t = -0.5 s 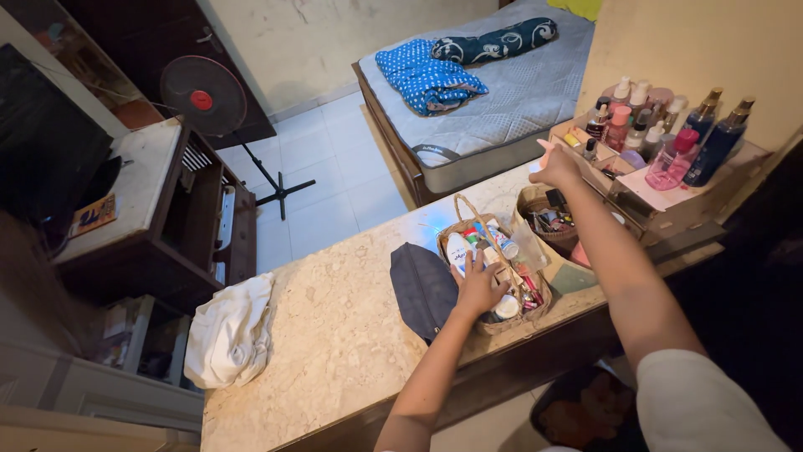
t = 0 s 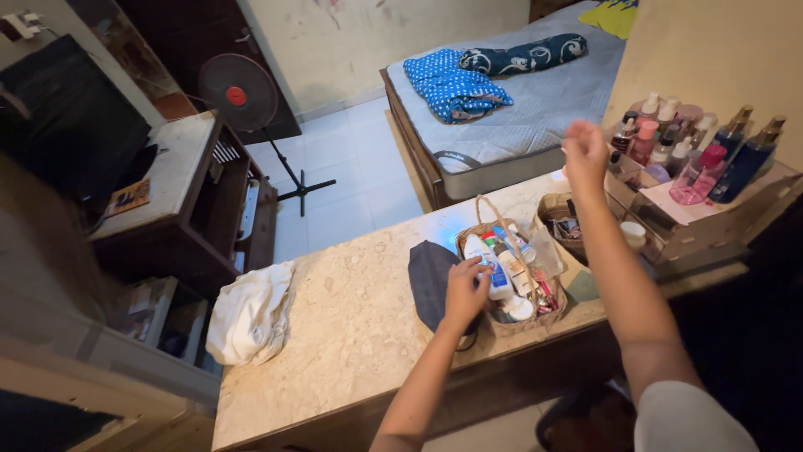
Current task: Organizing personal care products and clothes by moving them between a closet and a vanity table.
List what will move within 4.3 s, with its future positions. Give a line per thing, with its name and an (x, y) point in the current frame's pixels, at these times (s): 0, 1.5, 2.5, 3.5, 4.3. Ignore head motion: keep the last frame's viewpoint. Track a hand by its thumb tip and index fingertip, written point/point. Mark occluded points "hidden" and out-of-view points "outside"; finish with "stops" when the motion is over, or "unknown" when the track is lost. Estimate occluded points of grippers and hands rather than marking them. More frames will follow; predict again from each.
beige mirrored wardrobe door: (75, 404) (75, 404) outside outside outside
left hand: (489, 274)/(492, 271) outside outside outside outside
right hand: (568, 141)/(573, 123) (173, 385)/(165, 355) outside/(141, 429) outside outside

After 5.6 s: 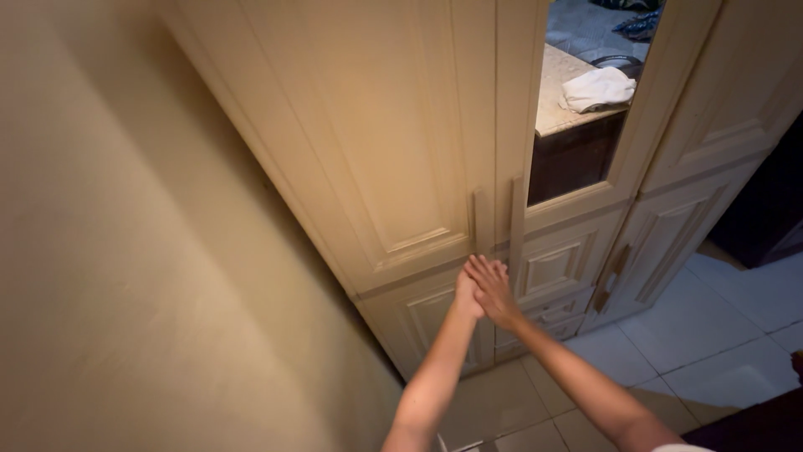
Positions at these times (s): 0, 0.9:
left hand: (471, 255)/(500, 255) (465, 316)/(466, 311)
right hand: (478, 273)/(476, 257) (476, 290)/(461, 296)

